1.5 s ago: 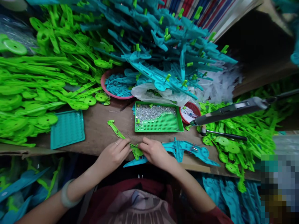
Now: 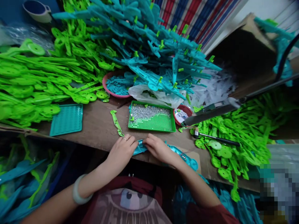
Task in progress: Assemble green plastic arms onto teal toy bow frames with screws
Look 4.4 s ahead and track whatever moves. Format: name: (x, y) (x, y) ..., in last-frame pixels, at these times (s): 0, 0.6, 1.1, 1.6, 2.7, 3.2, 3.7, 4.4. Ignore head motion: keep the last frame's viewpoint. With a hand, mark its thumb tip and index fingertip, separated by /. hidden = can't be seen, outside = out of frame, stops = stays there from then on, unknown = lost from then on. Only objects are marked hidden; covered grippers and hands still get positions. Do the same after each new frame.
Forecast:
teal toy bow frame: (168, 149) (172, 152) (176, 153) (174, 151) (170, 152) (170, 151) (170, 145) (170, 145)
green plastic arm half: (120, 132) (124, 133) stops
clear plastic blade insert: hidden hidden hidden hidden hidden hidden (150, 162) (123, 135)
left hand: (134, 146)/(137, 146) (140, 151)/(143, 146) (144, 151)/(145, 151) (144, 151)/(147, 151) (149, 149)/(153, 150) (145, 150)/(156, 148) (154, 165)/(158, 167) (128, 135)/(123, 137)
right hand: (145, 145)/(142, 147) (148, 147)/(146, 148) (154, 147)/(151, 149) (156, 146)/(153, 148) (207, 120)/(201, 119) (220, 99)/(221, 101) (167, 173)/(167, 155) (127, 159)/(128, 135)

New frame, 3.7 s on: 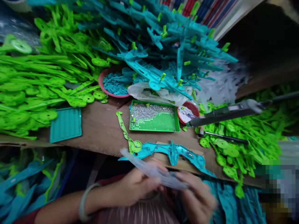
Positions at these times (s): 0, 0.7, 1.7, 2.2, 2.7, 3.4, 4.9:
clear plastic blade insert: (153, 170) (124, 138) hidden hidden (123, 142) (120, 139) (120, 139)
green plastic arm cover: hidden hidden hidden hidden (29, 80) (152, 113) (156, 107)
left hand: (157, 181)/(161, 177) (129, 139)/(124, 140) (32, 64)/(24, 57) (58, 41)/(49, 34) (28, 110)/(24, 107) (110, 135)/(110, 129) (124, 160)/(121, 146)
right hand: (171, 182)/(172, 164) (129, 164)/(130, 139) unknown

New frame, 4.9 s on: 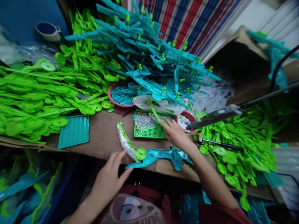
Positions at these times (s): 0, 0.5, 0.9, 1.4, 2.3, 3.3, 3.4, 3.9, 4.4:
teal toy bow frame: (175, 156) (163, 156) (172, 156) (173, 155) (180, 161) (174, 157) stops
green plastic arm cover: (157, 116) (144, 135) (130, 144) (126, 145) (128, 142) (124, 155) (123, 148) (123, 140) (123, 140)
gray hanging electric screwdriver: (215, 117) (215, 117) (215, 117) (215, 117) (215, 117) (215, 117) (215, 117) (211, 121) (183, 113)
left hand: (129, 167)/(127, 152) (128, 171)/(131, 169) (129, 170)/(131, 158) (129, 169)/(131, 157) (130, 170)/(137, 159) (130, 173)/(136, 164) (130, 173)/(136, 163) (158, 148)/(159, 136) (154, 137)/(154, 128)
right hand: (164, 131)/(158, 124) (149, 162)/(146, 145) (137, 167)/(132, 154) (140, 162)/(134, 158) (142, 165)/(135, 159) (92, 117)/(101, 132) (115, 127)/(121, 140) (202, 128)/(200, 116) (166, 116)/(169, 109)

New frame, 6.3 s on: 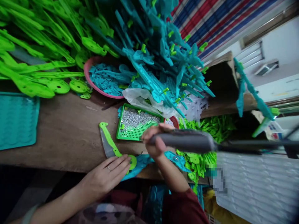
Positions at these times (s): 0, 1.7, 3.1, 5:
green plastic arm cover: (114, 146) (110, 148) (109, 157) hidden
gray hanging electric screwdriver: hidden (152, 167) (142, 120) (183, 116)
left hand: (121, 178)/(132, 168) (126, 188)/(133, 175) (129, 188)/(135, 173) unknown

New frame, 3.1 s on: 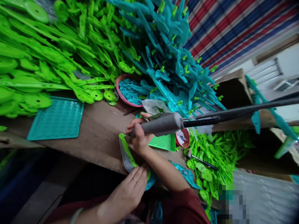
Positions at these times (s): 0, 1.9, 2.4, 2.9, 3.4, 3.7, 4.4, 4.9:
green plastic arm cover: (129, 154) hidden hidden hidden (123, 140) stops
gray hanging electric screwdriver: (158, 126) (195, 126) stops
green plastic arm half: hidden hidden hidden hidden (227, 166) (180, 185) (170, 223) (161, 213)
right hand: (137, 124)/(142, 116) (219, 183)/(215, 179) outside unknown

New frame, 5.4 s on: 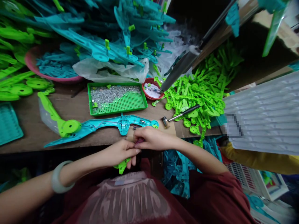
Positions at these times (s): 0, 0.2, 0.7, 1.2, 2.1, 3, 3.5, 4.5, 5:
green plastic arm half: (127, 159) (134, 137) (132, 133) (134, 131) (136, 136) (135, 136) (135, 137) stops
left hand: (144, 153)/(136, 162) (140, 140)/(137, 147) (137, 137)/(131, 147) (137, 137)/(133, 146) (138, 138)/(138, 148) (145, 134)/(143, 138) (143, 133)/(140, 140) (141, 140)/(140, 146) (140, 138)/(140, 144)
right hand: (136, 146)/(136, 144) (145, 136)/(143, 133) (142, 145)/(134, 139) (144, 134)/(141, 134) (148, 124)/(147, 127) (147, 125)/(150, 127) (143, 129)/(144, 128) (148, 135)/(142, 131) (143, 134)/(140, 135)

